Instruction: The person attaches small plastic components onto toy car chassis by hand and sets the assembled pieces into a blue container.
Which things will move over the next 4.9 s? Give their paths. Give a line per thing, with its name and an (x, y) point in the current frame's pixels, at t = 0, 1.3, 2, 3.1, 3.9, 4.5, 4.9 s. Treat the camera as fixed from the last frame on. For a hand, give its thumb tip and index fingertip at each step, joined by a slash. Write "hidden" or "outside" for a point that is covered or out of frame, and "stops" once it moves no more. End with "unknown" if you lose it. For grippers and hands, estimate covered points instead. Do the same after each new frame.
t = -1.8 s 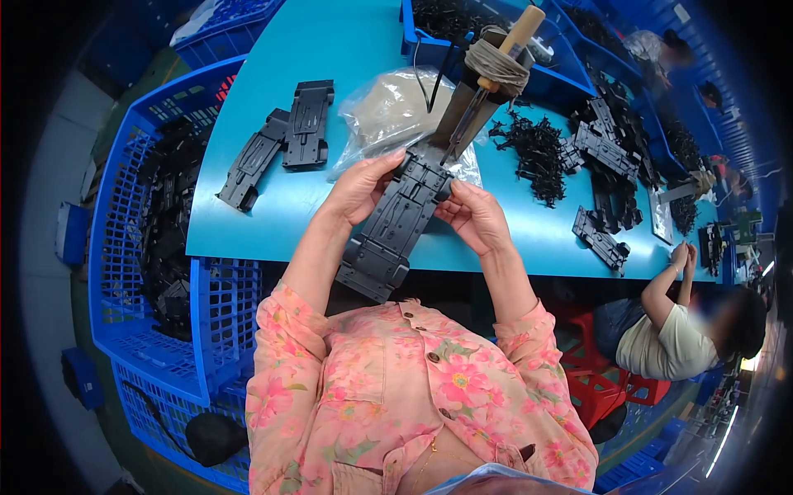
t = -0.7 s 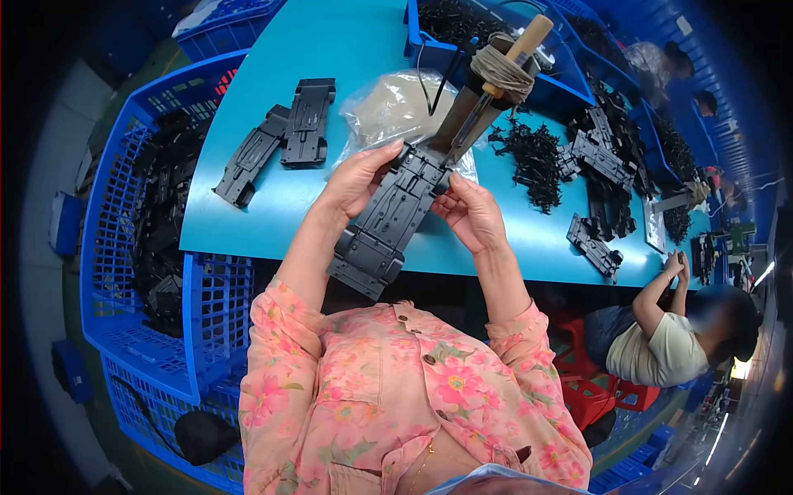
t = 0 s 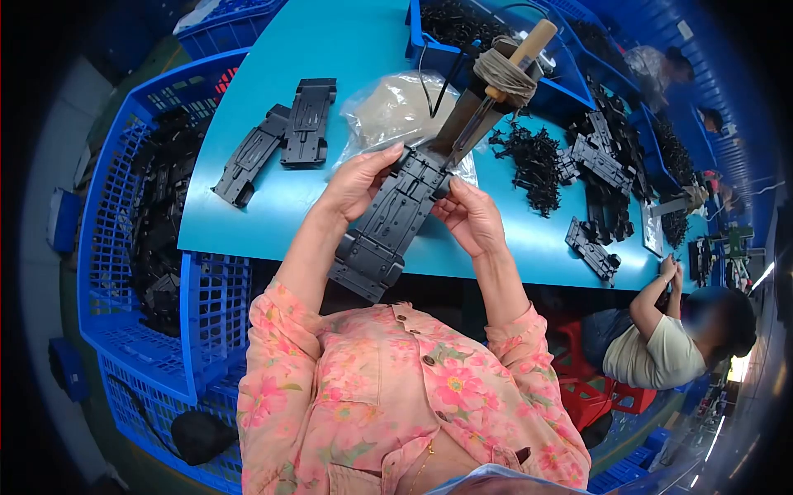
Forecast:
black toy car chassis: (393, 222) (393, 222) (392, 223) (394, 223) (423, 226) (437, 221) (436, 221)
left hand: (400, 145)/(410, 156) (399, 144)/(409, 157) (399, 144)/(409, 157) (399, 144)/(410, 156) (418, 155)/(422, 169) (438, 142)/(436, 159) (439, 140)/(433, 158)
right hand: (458, 180)/(445, 184) (458, 180)/(442, 183) (458, 180)/(445, 183) (460, 179)/(446, 184) (473, 176)/(461, 180) (494, 171)/(481, 176) (494, 170)/(484, 176)

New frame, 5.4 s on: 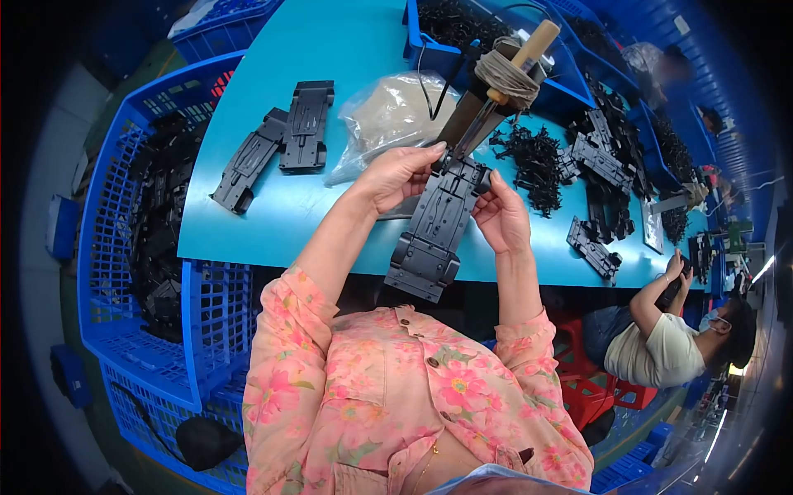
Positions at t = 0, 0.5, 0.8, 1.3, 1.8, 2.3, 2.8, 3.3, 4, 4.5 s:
black toy car chassis: (439, 225) (438, 225) (438, 225) (438, 225) (438, 226) (437, 225) (426, 221) (407, 209) stops
left hand: (441, 145)/(435, 162) (441, 143)/(435, 161) (441, 144)/(435, 160) (442, 144)/(440, 160) (443, 145)/(439, 160) (444, 146)/(438, 161) (428, 146)/(428, 159) (411, 134)/(418, 144) stops
right hand: (497, 172)/(486, 179) (497, 172)/(484, 179) (497, 172)/(485, 179) (497, 174)/(483, 179) (497, 174)/(483, 178) (497, 175)/(482, 177) (483, 173)/(470, 178) (473, 161)/(452, 169) stops

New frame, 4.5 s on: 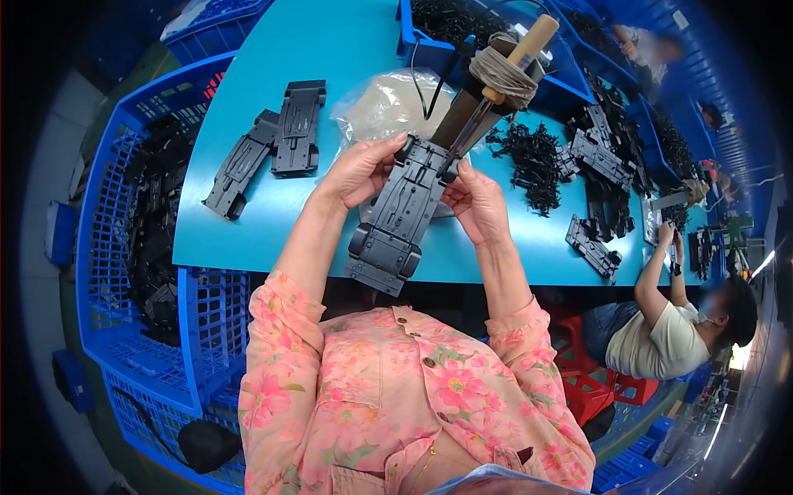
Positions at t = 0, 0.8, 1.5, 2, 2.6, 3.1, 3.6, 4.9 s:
black toy car chassis: (401, 213) (401, 212) (401, 211) (395, 238) (567, 193) (597, 162) stops
black toy car chassis: (240, 165) (240, 165) (240, 165) (240, 165) (240, 165) (240, 165) (253, 147) (346, 223)
left hand: (402, 134)/(410, 144) (402, 136)/(410, 144) (401, 135)/(411, 145) (401, 170)/(410, 179) (370, 216)/(385, 222) (320, 221)/(326, 216) (252, 177)/(232, 150) (312, 226)/(363, 217)
right hand: (466, 162)/(444, 167) (465, 165)/(448, 172) (466, 164)/(447, 172) (457, 200)/(445, 207) (621, 244)/(616, 236) (622, 197)/(615, 185) (541, 229)/(538, 219) (561, 200)/(556, 197)

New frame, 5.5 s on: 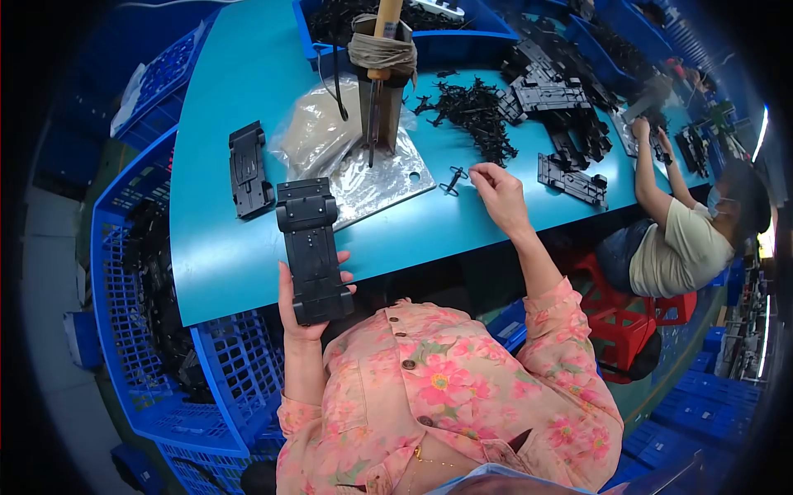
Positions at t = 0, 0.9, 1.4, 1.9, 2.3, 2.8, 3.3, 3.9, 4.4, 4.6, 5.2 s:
black toy car chassis: (312, 251) (317, 249) (344, 255) (350, 238) (301, 276) (350, 295) (360, 293) (362, 296) stops
small black plastic axle piece: (455, 181) (435, 215) (422, 221) (410, 227) (412, 265) (358, 238) (361, 250) (367, 251) (370, 254) stops
left hand: (278, 263)/(325, 241) (323, 287)/(266, 240) (346, 296)/(301, 242) (355, 293)/(357, 281) (273, 260)/(295, 235) (351, 265)/(354, 232) (359, 268)/(358, 230) (364, 271)/(363, 233) (365, 271)/(361, 231) (363, 272)/(359, 231) (369, 273)/(365, 228)
right hand: (471, 177)/(475, 168) (439, 226)/(433, 207) (395, 239)/(389, 227) (418, 234)/(412, 220) (421, 269)/(412, 263) (372, 242)/(368, 231) (373, 254)/(369, 245) (378, 252)/(374, 245) (381, 256)/(376, 248) stops

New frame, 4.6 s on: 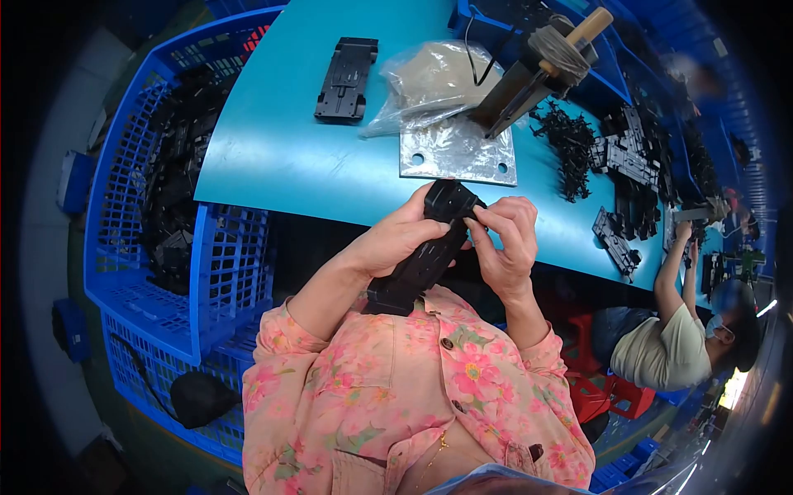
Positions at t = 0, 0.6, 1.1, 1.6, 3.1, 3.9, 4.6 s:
small black plastic axle piece: (468, 213) (466, 216) (464, 216) (461, 215) (452, 217) stops
left hand: (447, 227)/(453, 188) (453, 231)/(463, 188) (453, 230)/(463, 193) (455, 216)/(460, 210) (439, 197)/(439, 209) (445, 201)/(442, 211) (438, 210)/(441, 198)

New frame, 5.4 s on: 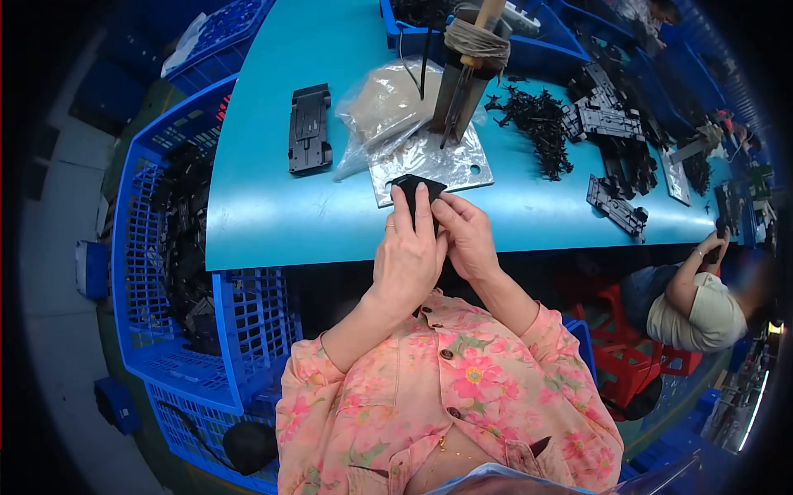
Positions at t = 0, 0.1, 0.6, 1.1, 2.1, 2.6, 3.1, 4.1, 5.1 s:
black toy car chassis: (418, 241) (421, 241) (445, 239) (442, 233) (440, 219) (439, 218) (439, 218) (435, 214) (433, 214)
small black plastic axle piece: (438, 206) (439, 203) (447, 189) (449, 181) (451, 165) stops
left hand: (442, 235)/(420, 187) (443, 235)/(428, 188) (419, 179)/(429, 181) (419, 164)/(429, 172) (422, 146)/(434, 156) stops
right hand: (438, 205)/(428, 197) (445, 202)/(433, 198) (481, 181)/(459, 182) (477, 172)/(466, 178) (484, 163)/(472, 166) (482, 165)/(469, 168) unknown

